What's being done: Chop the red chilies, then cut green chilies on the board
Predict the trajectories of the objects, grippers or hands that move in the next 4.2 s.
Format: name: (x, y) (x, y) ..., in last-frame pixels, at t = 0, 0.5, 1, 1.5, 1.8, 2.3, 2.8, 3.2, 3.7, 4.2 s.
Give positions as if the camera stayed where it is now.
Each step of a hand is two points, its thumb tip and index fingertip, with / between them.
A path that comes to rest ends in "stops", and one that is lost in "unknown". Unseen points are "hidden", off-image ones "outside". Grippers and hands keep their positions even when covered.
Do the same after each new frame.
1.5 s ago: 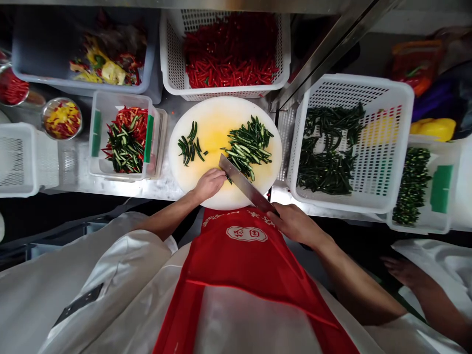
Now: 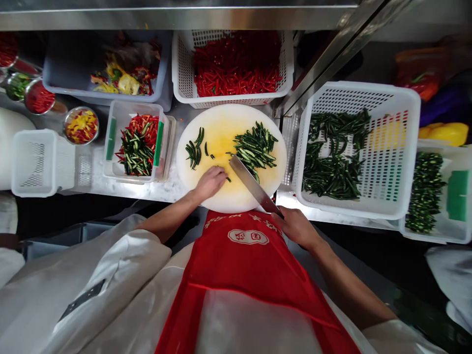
steel cleaver with black handle: (252, 185) (255, 185) (259, 175) (270, 181) (271, 182) (281, 186) (277, 176) (282, 190) (286, 187) (288, 197)
slender green chili: (226, 177) (237, 180) (238, 176) hidden hidden hidden hidden hidden hidden hidden
slender green chili: hidden hidden (219, 145) (245, 152) (255, 176) (261, 175) (260, 173) hidden hidden hidden
slender green chili: hidden hidden hidden hidden hidden hidden hidden (241, 143) (271, 184) (270, 190)
left hand: (225, 179)/(228, 177) (236, 182)/(238, 181) (233, 165)/(234, 167) (244, 157)/(246, 154) (253, 181)/(254, 182) (260, 180)/(260, 181) (250, 160)/(251, 162) (239, 148)/(239, 146) (271, 186)/(269, 184) (266, 190)/(267, 189)
right hand: (272, 212)/(275, 220) (281, 210)/(284, 216) (278, 201)/(278, 207) (290, 207)/(293, 216) (295, 210)/(298, 218) (306, 212)/(310, 222) (299, 203)/(298, 209) (306, 214)/(308, 223) (306, 214)/(309, 222) (313, 225)/(316, 232)

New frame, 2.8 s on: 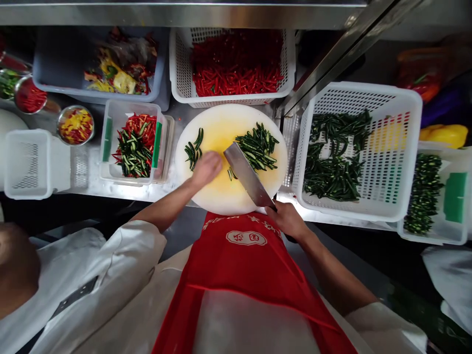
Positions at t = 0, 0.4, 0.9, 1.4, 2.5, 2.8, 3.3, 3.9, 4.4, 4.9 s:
steel cleaver with black handle: (248, 177) (252, 191) (256, 188) (257, 199) (260, 207) (258, 203) (253, 199) (263, 203) (271, 190) (275, 200)
slender green chili: hidden (213, 143) (241, 186) (242, 192) hidden hidden hidden hidden hidden hidden
slender green chili: hidden hidden (211, 145) (211, 145) (230, 162) (241, 201) (244, 197) hidden hidden hidden
slender green chili: hidden hidden hidden hidden hidden hidden hidden (224, 167) (247, 192) (251, 199)
left hand: (220, 161)/(221, 162) (211, 147)/(211, 146) (240, 188)/(240, 185) (237, 192)/(239, 191) (227, 165)/(231, 161) (239, 201)/(241, 200) (242, 196)/(242, 197) (219, 171)/(220, 169) (246, 191)/(247, 191) (250, 197)/(251, 196)
right hand: (267, 206)/(267, 212) (273, 217)/(276, 226) (273, 217)/(277, 225) (279, 229)/(283, 236) (278, 233)/(284, 243) (276, 234)/(279, 240) (275, 229)/(274, 233) (286, 226)/(291, 234) (292, 216)/(296, 223) (300, 225)/(303, 231)

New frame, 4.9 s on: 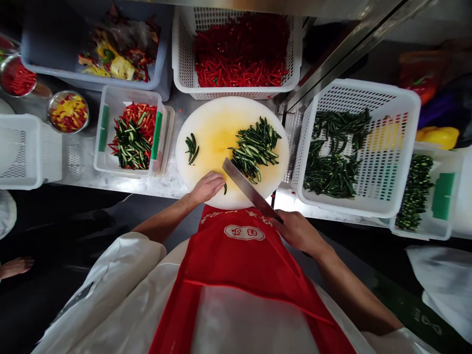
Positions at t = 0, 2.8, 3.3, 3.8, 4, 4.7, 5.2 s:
steel cleaver with black handle: (250, 190) (366, 225) (454, 229) outside outside outside outside
slender green chili: hidden (307, 159) (405, 170) outside outside (467, 203) (461, 192)
left hand: (224, 185)/(226, 184) (316, 170)/(310, 170) (397, 176)/(397, 171) outside/(471, 206) outside outside outside
right hand: (271, 219)/(274, 226) (406, 273)/(381, 249) unknown

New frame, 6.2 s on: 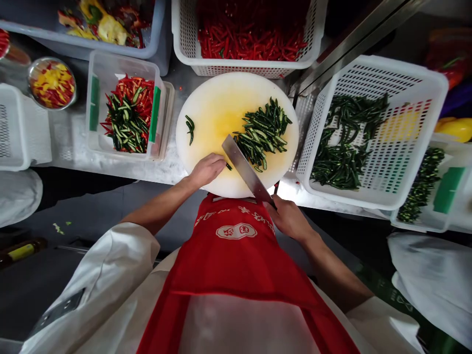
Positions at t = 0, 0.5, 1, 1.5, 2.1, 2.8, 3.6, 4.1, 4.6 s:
steel cleaver with black handle: (246, 170) (230, 176) (223, 171) (220, 152) (214, 125) (202, 101) (195, 49) (178, 21) (173, 3)
slender green chili: (227, 165) (216, 165) (202, 148) hidden hidden hidden hidden hidden hidden
slender green chili: hidden hidden hidden (175, 91) (186, 127) (187, 105) hidden hidden hidden
slender green chili: hidden hidden hidden hidden (154, 95) (154, 95) (149, 73) (179, 69) (178, 58)
left hand: (225, 168)/(227, 168) (212, 166)/(216, 168) (195, 122)/(198, 126) (178, 98)/(177, 97) (183, 121)/(187, 122) (184, 105)/(190, 108) (144, 67)/(147, 67) (172, 53)/(177, 58) (169, 37)/(173, 41)
right hand: (265, 203)/(268, 208) (242, 211)/(244, 216) (213, 204)/(214, 207) (225, 183)/(228, 190) (228, 156)/(232, 162) (230, 120)/(234, 125) (227, 60)/(234, 68) (212, 1)/(220, 4) outside

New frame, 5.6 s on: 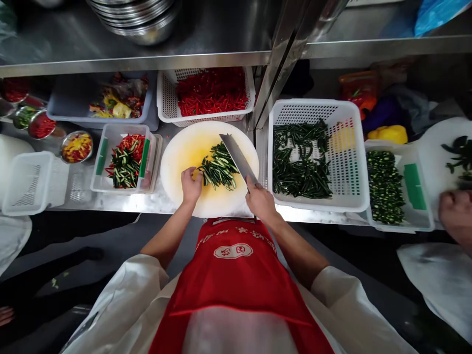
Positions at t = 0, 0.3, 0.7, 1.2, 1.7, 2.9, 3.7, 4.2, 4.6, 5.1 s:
steel cleaver with black handle: (238, 160) (248, 171) (270, 178) (283, 180) (305, 173) (246, 121) (405, 125) (416, 124) (411, 127) (392, 118)
large bunch of sliced green chilies: (219, 167) (225, 167) (234, 166) (244, 167) (263, 161) (205, 150) (250, 123) stops
small bunch of sliced green chilies: hidden hidden hidden hidden hidden (302, 103) (372, 93) (418, 104) (421, 106) (417, 90)
left hand: (201, 172)/(197, 169) (226, 173)/(215, 164) (253, 171)/(238, 159) (271, 167)/(260, 158) (298, 157)/(287, 147) (211, 127)/(204, 119) (363, 102)/(359, 97) (371, 109)/(361, 103) (410, 123)/(390, 110) (401, 102)/(389, 97)
right hand: (250, 193)/(248, 177) (264, 203)/(255, 190) (283, 206)/(281, 202) (301, 207)/(296, 203) (320, 207)/(318, 203) (256, 142)/(258, 141) (422, 152)/(418, 154) (437, 148)/(432, 152) (425, 151)/(421, 155) (400, 139)/(400, 142)

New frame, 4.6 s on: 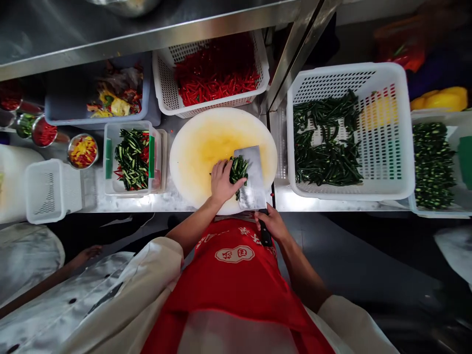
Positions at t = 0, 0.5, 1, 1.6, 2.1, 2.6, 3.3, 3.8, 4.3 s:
steel cleaver with black handle: (251, 181) (238, 170) (182, 134) (274, 110) (289, 115) (314, 83) (331, 65) hidden hidden
small bunch of sliced green chilies: (238, 171) (234, 153) (158, 112) hidden hidden hidden hidden hidden hidden
handful of whole green chilies: hidden hidden hidden hidden hidden hidden (353, 91) (361, 94) (383, 79)
left hand: (245, 180)/(234, 162) (239, 156)/(233, 147) (186, 125)/(176, 115) (249, 150)/(248, 151) (209, 129)/(201, 131) (261, 104)/(250, 110) (360, 96)/(364, 81) (370, 99)/(371, 91) (393, 79)/(381, 79)
right hand: (255, 213)/(257, 212) (240, 198)/(243, 197) (194, 158)/(196, 155) (282, 137)/(286, 137) (300, 137)/(301, 138) (330, 114)/(320, 100) (341, 94)/(338, 97) unknown

